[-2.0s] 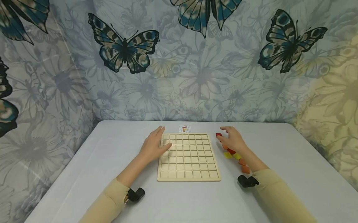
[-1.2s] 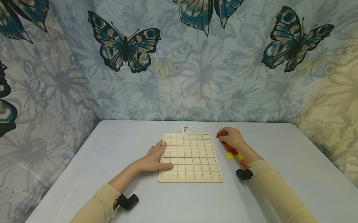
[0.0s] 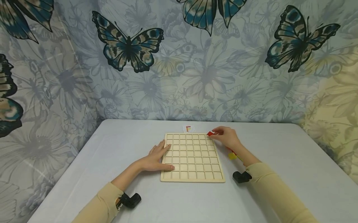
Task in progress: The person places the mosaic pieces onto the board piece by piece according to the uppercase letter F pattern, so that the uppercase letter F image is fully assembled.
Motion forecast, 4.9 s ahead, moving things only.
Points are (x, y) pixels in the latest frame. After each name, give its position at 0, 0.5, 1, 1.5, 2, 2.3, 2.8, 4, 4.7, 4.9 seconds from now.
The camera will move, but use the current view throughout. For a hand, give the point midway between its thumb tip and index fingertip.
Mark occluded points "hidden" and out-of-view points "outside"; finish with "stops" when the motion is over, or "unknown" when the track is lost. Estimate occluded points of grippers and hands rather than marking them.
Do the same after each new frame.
red square tile: (210, 134) (194, 135) (186, 139) (184, 141) stops
red square tile: hidden (228, 141) (228, 141) (228, 141) (228, 141) (228, 141) hidden (222, 140) (216, 138) (211, 138)
right hand: (217, 134) (201, 136) (192, 139) (190, 141) (190, 141) (192, 139) (211, 136) (226, 140) (221, 138) (217, 138)

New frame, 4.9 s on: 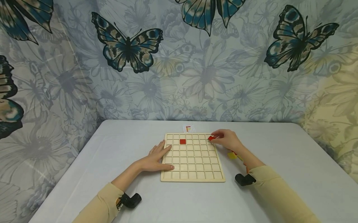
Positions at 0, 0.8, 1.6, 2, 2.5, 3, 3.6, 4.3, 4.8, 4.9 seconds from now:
red square tile: (211, 138) (195, 141) (189, 142) stops
red square tile: (237, 151) (237, 151) (237, 151) (237, 151) (237, 151) (237, 151) (236, 151) (234, 149) (230, 147) (228, 147)
right hand: (216, 138) (200, 142) (196, 141) (196, 143) (209, 138) (231, 145) (240, 151) (240, 149) (237, 147) (235, 147)

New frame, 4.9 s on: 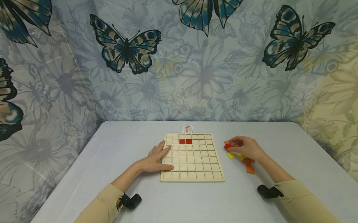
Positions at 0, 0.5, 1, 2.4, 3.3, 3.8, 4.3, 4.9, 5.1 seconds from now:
red square tile: (227, 146) (215, 145) (206, 144) (195, 141) stops
orange square tile: (228, 142) (228, 142) (228, 142) (228, 142) hidden hidden (223, 143) (223, 143) (220, 142)
right hand: (234, 146) (221, 145) (211, 145) (202, 142) (217, 139) (229, 140) (227, 142) stops

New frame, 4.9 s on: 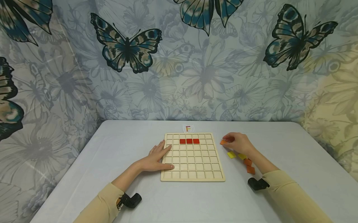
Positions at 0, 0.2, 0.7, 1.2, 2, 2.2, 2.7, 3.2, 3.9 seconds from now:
orange square tile: (223, 142) (220, 142) (209, 143) (196, 144) (185, 147) stops
right hand: (228, 142) (226, 142) (214, 143) (200, 144) (190, 148) (189, 148) (188, 148) (189, 147) (211, 147)

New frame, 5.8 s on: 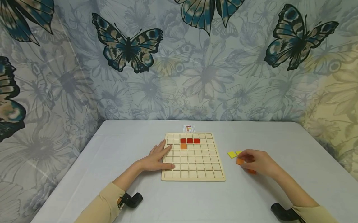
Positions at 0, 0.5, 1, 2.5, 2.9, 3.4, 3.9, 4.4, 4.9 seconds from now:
orange square tile: (240, 161) (233, 161) (219, 159) (188, 155) (185, 153) stops
right hand: (245, 163) (238, 161) (224, 159) (193, 156) (190, 155) (190, 154) (192, 152) (214, 150) (234, 152)

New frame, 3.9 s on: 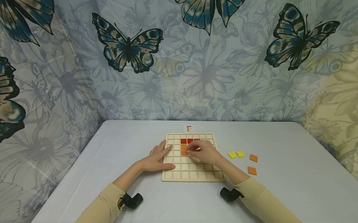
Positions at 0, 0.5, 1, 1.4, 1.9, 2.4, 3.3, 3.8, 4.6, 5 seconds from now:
orange square tile: (254, 158) (254, 158) (254, 158) (254, 158) (253, 158) (250, 158) (234, 158) (221, 159) (200, 160) (192, 160)
right hand: (193, 153) (214, 151) (234, 152) (245, 155) (256, 157) (255, 159) (239, 159) (226, 159) (206, 161) (196, 161)

